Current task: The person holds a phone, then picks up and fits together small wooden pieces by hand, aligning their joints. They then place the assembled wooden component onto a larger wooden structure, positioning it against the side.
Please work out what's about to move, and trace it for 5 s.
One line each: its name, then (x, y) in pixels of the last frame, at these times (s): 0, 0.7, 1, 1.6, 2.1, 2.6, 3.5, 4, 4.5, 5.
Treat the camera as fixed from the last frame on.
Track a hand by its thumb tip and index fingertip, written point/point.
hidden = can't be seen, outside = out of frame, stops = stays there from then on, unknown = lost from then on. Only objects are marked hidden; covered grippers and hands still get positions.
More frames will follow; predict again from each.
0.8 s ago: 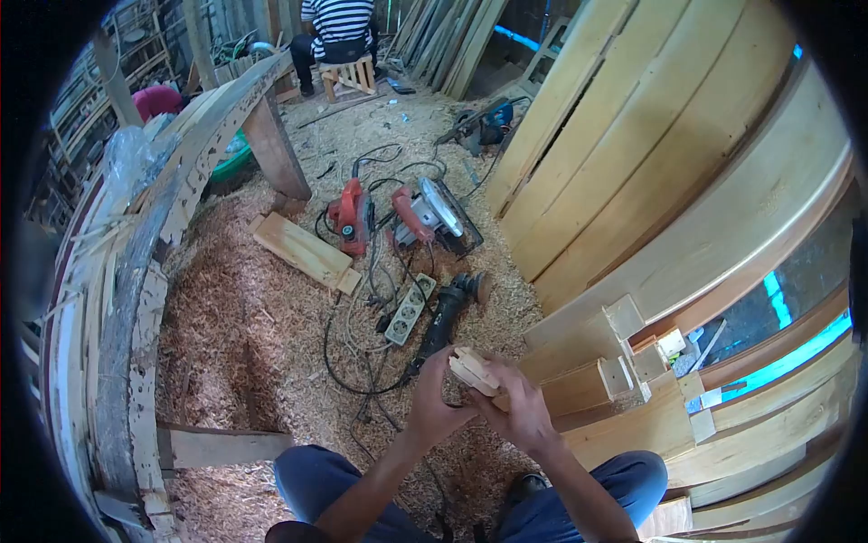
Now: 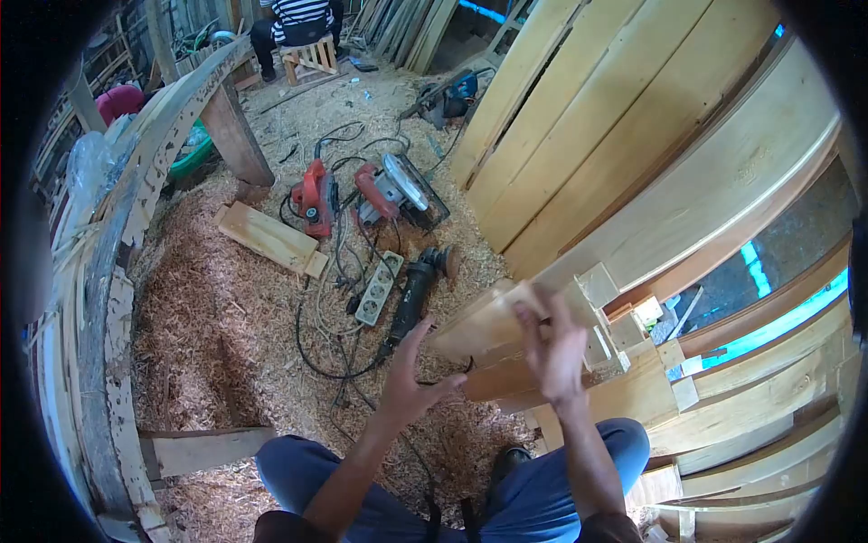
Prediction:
short wooden board with tenon: (488, 323) (509, 292) (510, 264) stops
wide yellowish wooden board with tenons: (271, 239) (271, 239) (271, 239) (271, 239) (271, 239) (271, 239) (266, 237) (299, 199) (279, 217) (264, 226)
left hand: (462, 377)/(429, 322) (445, 360)/(436, 330) (434, 360)/(424, 331) (302, 368)/(284, 340) (255, 345)/(242, 325) (268, 322)/(259, 310) (288, 277)/(271, 261) (301, 238)/(286, 210) (284, 242)/(260, 204) (280, 253)/(248, 197)
right hand: (512, 322)/(518, 299) (557, 273)/(566, 250) (548, 267)/(572, 239) (346, 341)/(341, 309) (285, 316)/(288, 283) (295, 285)/(303, 253) (298, 270)/(306, 240) (282, 197)/(280, 155) (279, 220)/(271, 171) (267, 233)/(250, 189)

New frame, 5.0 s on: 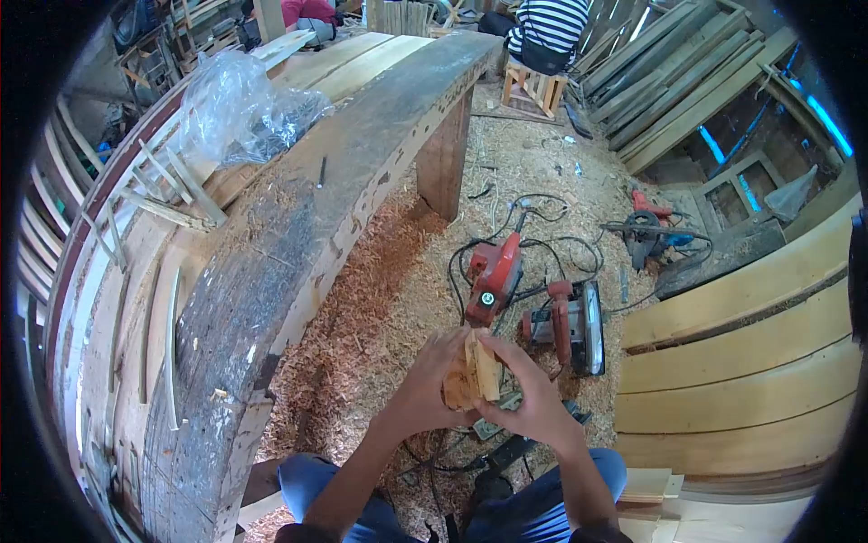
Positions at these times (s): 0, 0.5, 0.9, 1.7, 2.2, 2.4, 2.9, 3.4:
wide yellowish wooden board with tenons: (471, 371) (481, 347) (509, 345) (719, 418) (711, 413) (711, 424) (703, 431) (677, 442)
left hand: (478, 419)/(470, 326) (485, 394)/(461, 323) (489, 397)/(469, 332) (688, 459)/(679, 419) (678, 450)/(673, 418) (676, 454)/(672, 424) (687, 463)/(680, 435) (678, 473)/(669, 445)
right hand: (482, 404)/(486, 338) (505, 364)/(518, 319) (529, 356)/(547, 334) (727, 440)/(733, 431) (722, 444)/(733, 427) (721, 456)/(726, 448) (711, 461)/(726, 450) (657, 491)/(665, 475)

